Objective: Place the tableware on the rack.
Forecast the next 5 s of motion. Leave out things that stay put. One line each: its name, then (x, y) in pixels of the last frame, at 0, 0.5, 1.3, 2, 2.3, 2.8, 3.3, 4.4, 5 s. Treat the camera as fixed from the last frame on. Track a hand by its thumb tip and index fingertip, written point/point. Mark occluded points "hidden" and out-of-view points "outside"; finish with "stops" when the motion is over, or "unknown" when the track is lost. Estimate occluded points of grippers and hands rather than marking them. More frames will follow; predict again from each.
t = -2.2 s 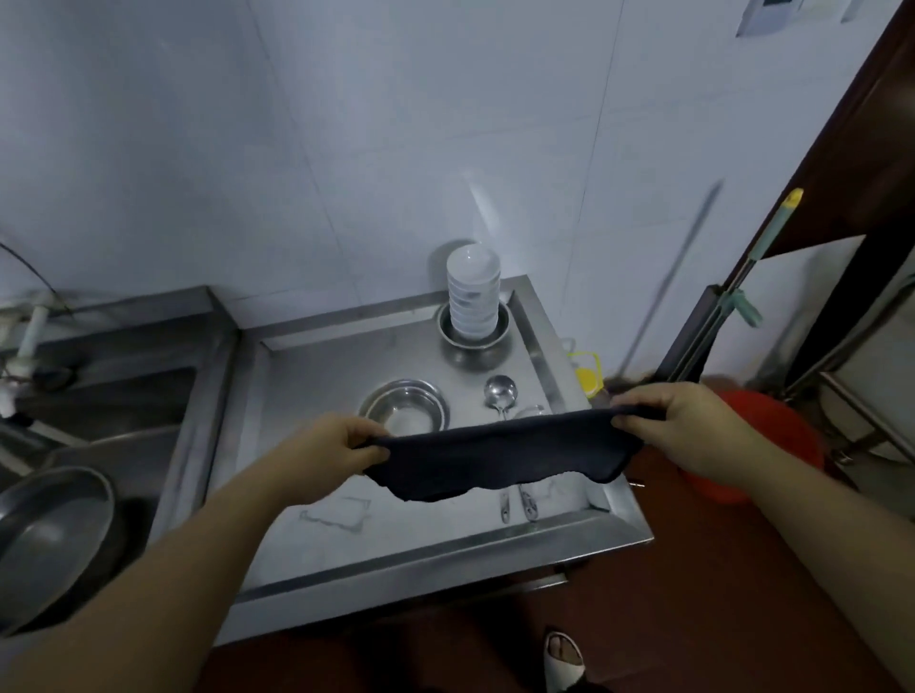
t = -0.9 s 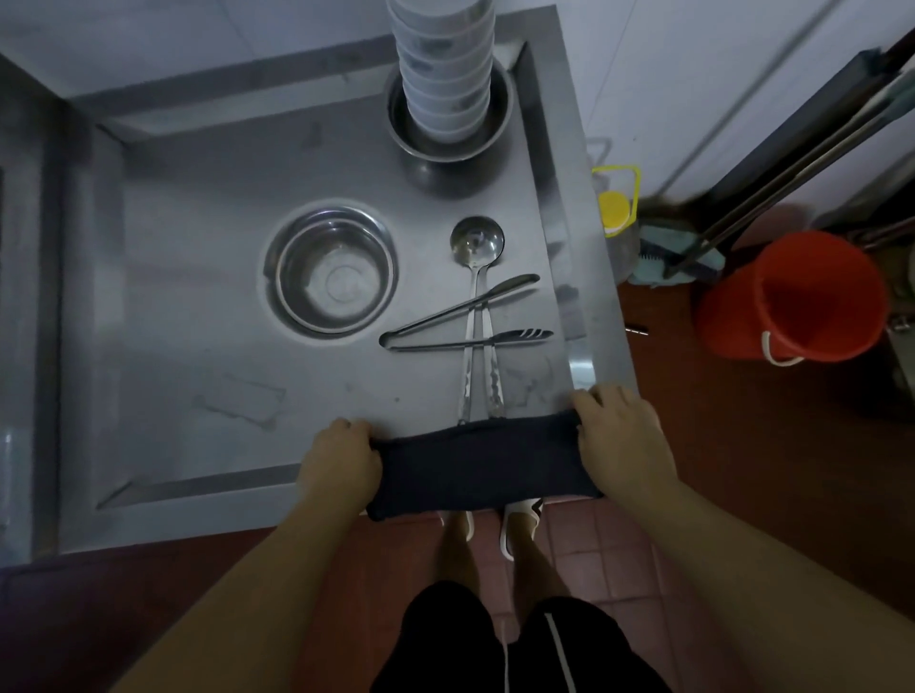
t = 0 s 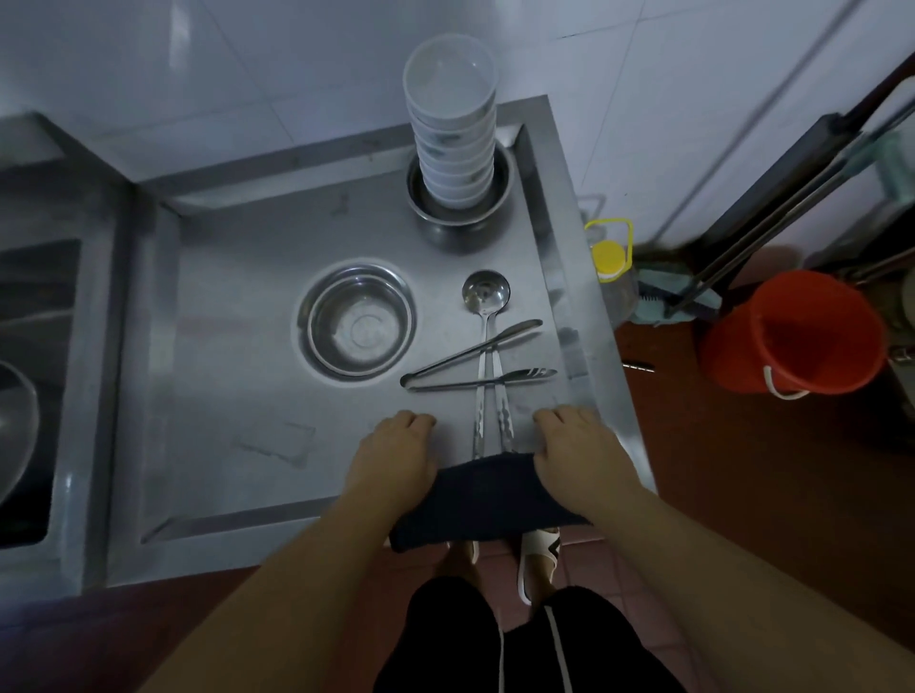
metal tongs: (476, 364) (484, 363) (412, 342) (348, 349) (333, 351) (286, 368) (36, 593) hidden hidden
pair of steel ladles: (490, 367) (490, 367) (469, 347) (464, 329) (459, 328) (429, 345) (260, 424) hidden hidden
left hand: (430, 450)/(430, 414) (457, 388)/(458, 341) (399, 382)/(387, 360) (348, 386)/(333, 381) (337, 393)/(321, 386) (307, 420)/(279, 426) (151, 607)/(126, 654) unknown
right hand: (546, 446)/(539, 419) (518, 420)/(528, 412) (469, 382)/(502, 380) (486, 357)/(496, 353) (480, 348)/(490, 350) (465, 355)/(466, 362) (315, 393)/(320, 406) outside unknown

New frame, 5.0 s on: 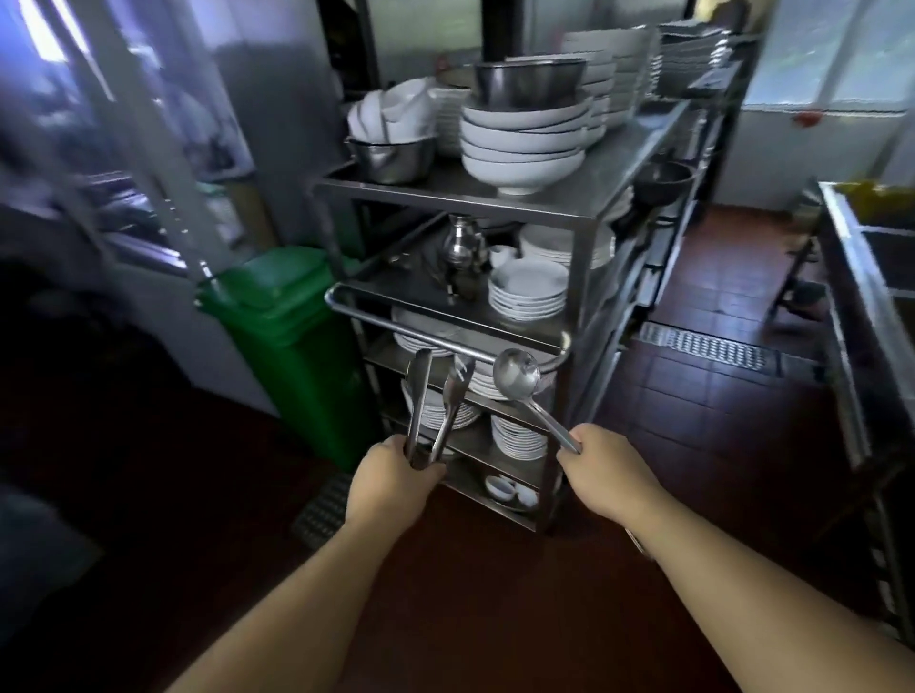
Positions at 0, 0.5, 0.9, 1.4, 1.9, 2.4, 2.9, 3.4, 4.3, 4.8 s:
metal tongs: (433, 412) (334, 377) (301, 324) (351, 282) (401, 277) (429, 284) (428, 290) (415, 298) (411, 286) (400, 280)
pair of steel ladles: (568, 440) (448, 369) (400, 325) (429, 286) (457, 274) (453, 276) (453, 282) (457, 281) (447, 280) (441, 287)
left hand: (446, 462)/(423, 457) (344, 412)/(328, 413) (299, 351)/(289, 349) (335, 300)/(334, 293) (371, 273)/(379, 269) (401, 270)/(413, 264) (396, 278)/(410, 273) (389, 284)/(406, 282) (394, 272)/(407, 261) (381, 270)/(392, 257)
right hand: (570, 451)/(576, 466) (451, 379)/(459, 385) (402, 334)/(404, 339) (429, 296)/(433, 302) (458, 281)/(460, 285) (450, 283)/(448, 284) (449, 289)/(446, 291) (451, 288)/(449, 288) (444, 286)/(446, 286) (437, 293)/(443, 293)

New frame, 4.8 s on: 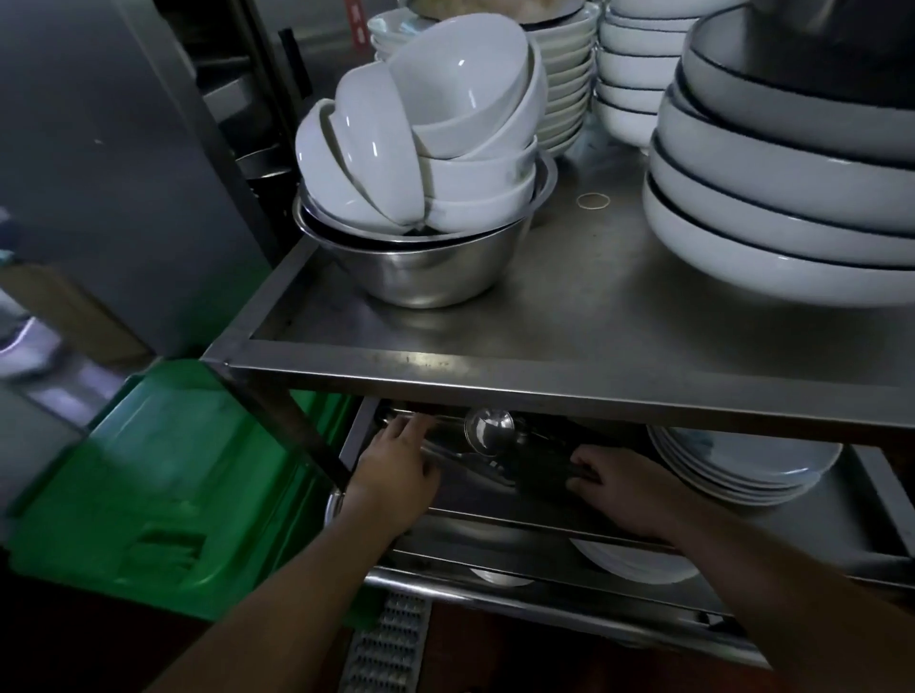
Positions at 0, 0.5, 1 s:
pair of steel ladles: (565, 464) (541, 458) (535, 453)
left hand: (429, 461)/(434, 417) (424, 479)/(427, 439) (416, 480)/(420, 436)
right hand: (565, 481)/(574, 476) (544, 465)/(553, 464) (541, 459)/(542, 450)

